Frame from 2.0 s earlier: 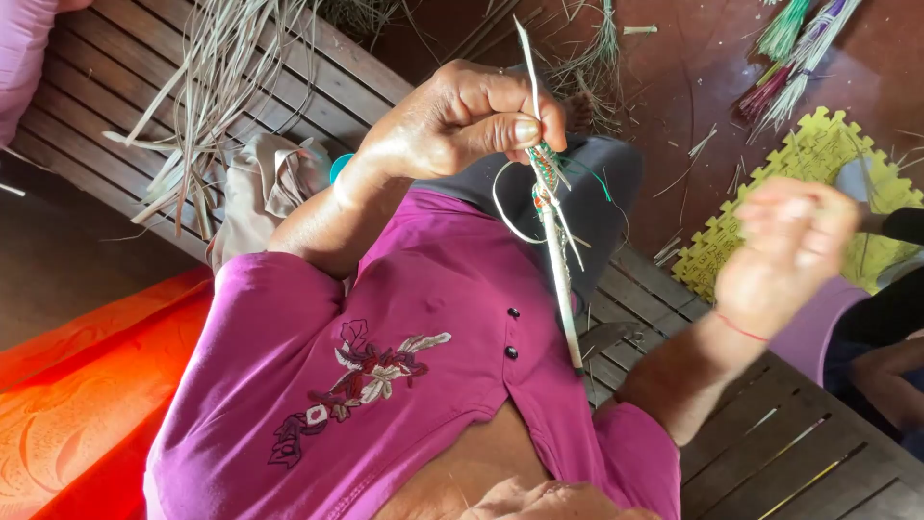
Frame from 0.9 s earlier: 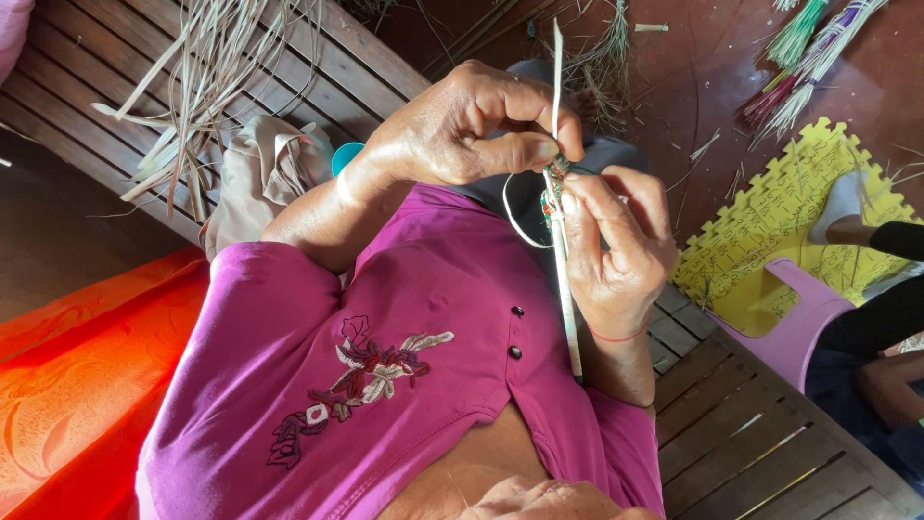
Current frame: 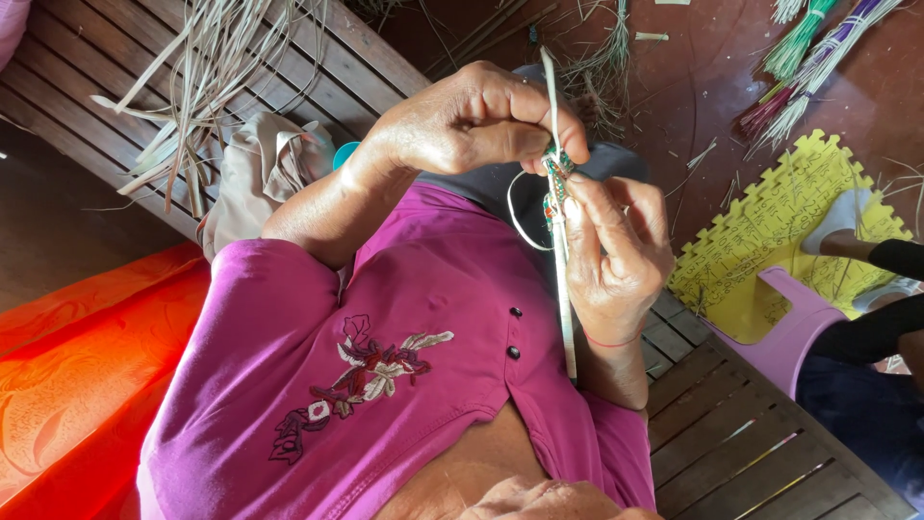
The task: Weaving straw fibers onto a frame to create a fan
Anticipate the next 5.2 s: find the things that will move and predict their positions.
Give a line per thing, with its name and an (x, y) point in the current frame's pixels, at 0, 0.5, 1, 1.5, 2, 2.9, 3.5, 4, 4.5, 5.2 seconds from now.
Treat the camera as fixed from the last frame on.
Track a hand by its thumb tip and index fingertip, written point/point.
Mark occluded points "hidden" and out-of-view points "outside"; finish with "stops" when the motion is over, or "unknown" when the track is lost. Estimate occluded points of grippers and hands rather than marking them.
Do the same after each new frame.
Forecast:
woven straw fan: (559, 257) (556, 256) (555, 260) (557, 261) (559, 258) (556, 261) (558, 266) (559, 267) (553, 285) (551, 277)
left hand: (554, 145)/(582, 158) (560, 185)/(575, 156) (552, 155)/(574, 148) (553, 159)/(574, 149) (564, 163)/(576, 153) (543, 155)/(574, 156) (555, 174)/(577, 159) (543, 154)/(583, 154) (527, 190)/(547, 192) (539, 218)/(548, 191)
right hand: (577, 196)/(576, 178) (571, 191)/(572, 174) (574, 195)/(572, 174) (574, 196)/(571, 172) (570, 189)/(572, 172) (568, 194)/(572, 181) (567, 195)/(577, 185) (564, 189)/(578, 186) (554, 202)/(567, 196) (559, 212)/(566, 188)

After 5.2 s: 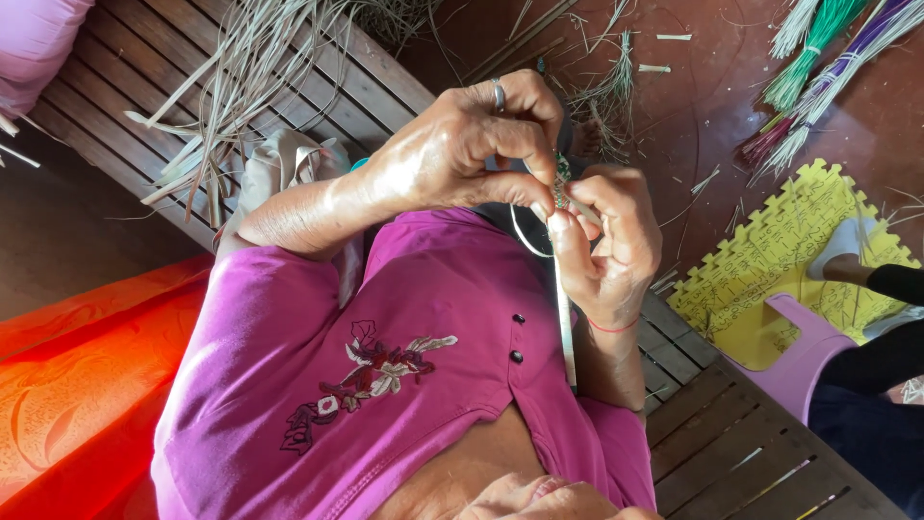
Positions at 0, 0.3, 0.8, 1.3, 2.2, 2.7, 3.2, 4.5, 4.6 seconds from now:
left hand: (548, 211)/(556, 189) (553, 219)/(553, 191) (555, 197)/(552, 173) (550, 151)/(529, 155) (549, 158)/(537, 157) (548, 157)/(541, 157) (560, 165)/(555, 152) (540, 195)/(574, 143) (538, 196)/(573, 142)
right hand: (567, 211)/(573, 189) (571, 205)/(570, 196) (577, 193)/(577, 196) (564, 180)/(575, 188) (564, 181)/(572, 186) (556, 175)/(568, 178) (560, 178)/(568, 174) (573, 215)/(571, 213) (576, 216)/(572, 216)

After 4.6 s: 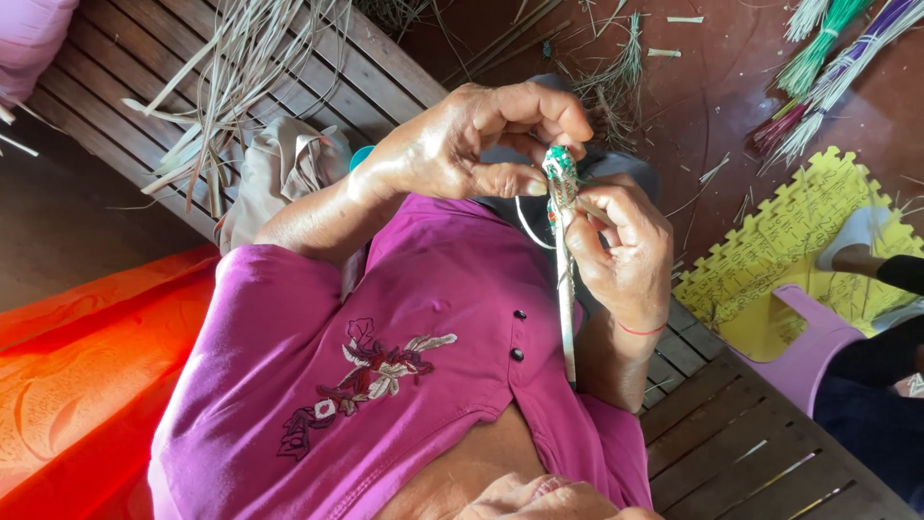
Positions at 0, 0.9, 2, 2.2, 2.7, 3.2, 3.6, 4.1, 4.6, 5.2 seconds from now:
thin metal needle: hidden hidden hidden (628, 184) (613, 172) (613, 172) (612, 171) hidden hidden hidden
left hand: (544, 192)/(582, 135) (580, 168)/(631, 142) (590, 164)/(620, 154) (589, 170)/(620, 155) (581, 172)/(623, 160) (575, 166)/(629, 161) (579, 171)/(629, 161) (581, 176)/(628, 164) (582, 179)/(625, 159) (587, 181)/(631, 162)
right hand: (583, 211)/(578, 211) (609, 211)/(608, 213) (659, 211)/(663, 187) (643, 194)/(651, 182) (639, 171)/(632, 167) (638, 167)/(626, 170) (646, 167)/(624, 167) (614, 165)/(631, 171) (619, 172)/(633, 163) (625, 173)/(637, 174)

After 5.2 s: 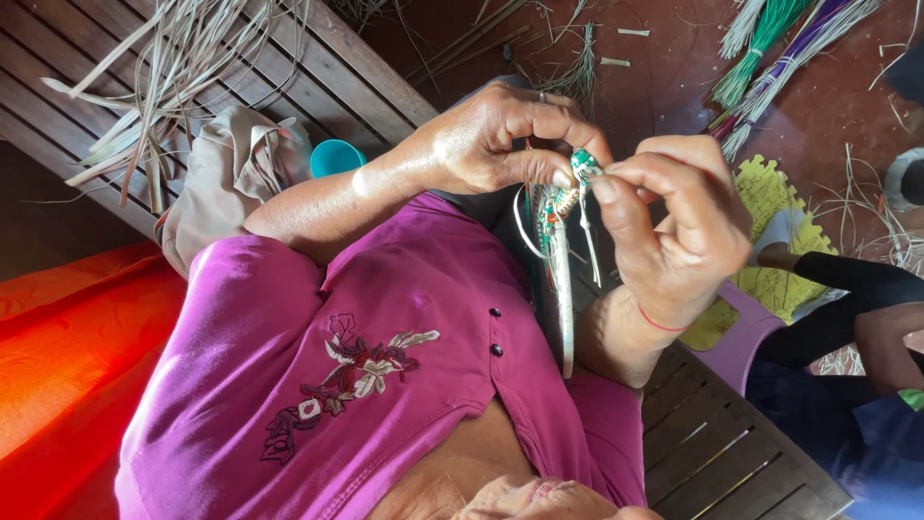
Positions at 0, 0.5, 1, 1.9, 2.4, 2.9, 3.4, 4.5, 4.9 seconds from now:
woven straw fan: (556, 260) (563, 264) (559, 249) (556, 242) (547, 232) (551, 229) (546, 231) (536, 246) (536, 246)
left hand: (571, 178)/(608, 161) (579, 184)/(612, 168) (599, 160)/(594, 148) (583, 121)/(574, 144) (588, 110)/(577, 126) (586, 90)/(567, 112) (567, 105)/(572, 114) (565, 164)/(578, 147) (563, 169)/(567, 167)
right hand: (606, 171)/(614, 172) (640, 175)/(631, 166) (772, 245)/(798, 235) (605, 120)/(612, 130) (627, 127)/(629, 72) (585, 151)/(576, 130) (586, 146)/(581, 124) (600, 180)/(597, 160) (593, 184)/(597, 166)

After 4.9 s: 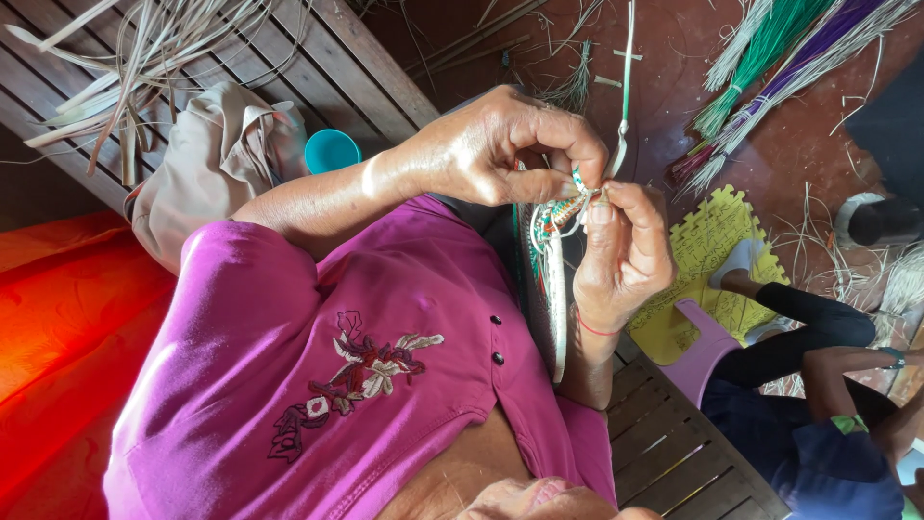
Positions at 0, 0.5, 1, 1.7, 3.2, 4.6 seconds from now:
woven straw fan: (546, 263) (540, 272) (539, 274) (561, 263) (569, 239) (564, 230)
left hand: (584, 192)/(588, 191) (580, 197)/(590, 198) (577, 209)/(599, 169) (627, 190)/(621, 169) (631, 124)/(613, 131) (625, 117)/(605, 123)
right hand: (604, 207)/(608, 190) (564, 237)/(578, 223) (556, 227)/(574, 227) (691, 248)/(675, 231) (609, 193)/(608, 163) (606, 176)/(608, 148)

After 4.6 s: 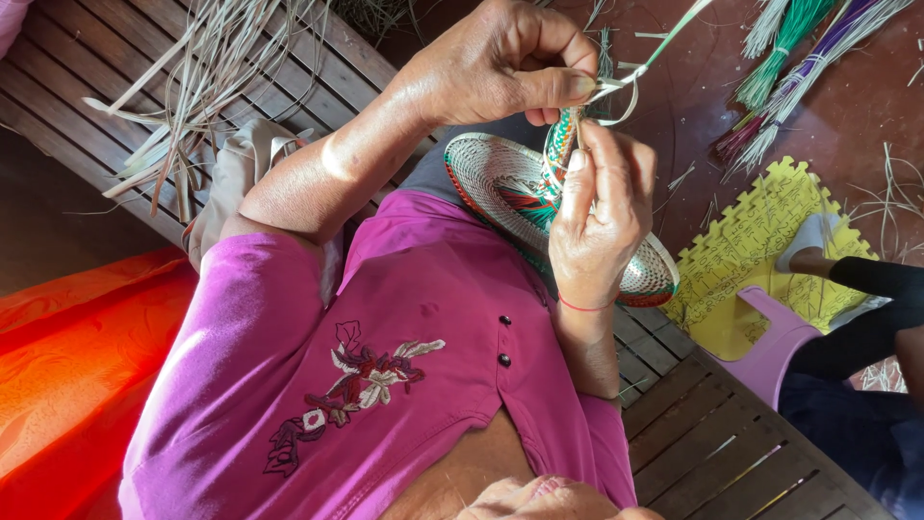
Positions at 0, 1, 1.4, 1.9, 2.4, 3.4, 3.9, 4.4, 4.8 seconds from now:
left hand: (597, 89)/(581, 99) (593, 99)/(596, 102) (594, 104)/(583, 106) (585, 96)/(579, 93) (592, 93)/(584, 96) (586, 103)/(582, 100) (584, 101)/(575, 108) (579, 105)/(574, 109) (574, 105)/(571, 111)

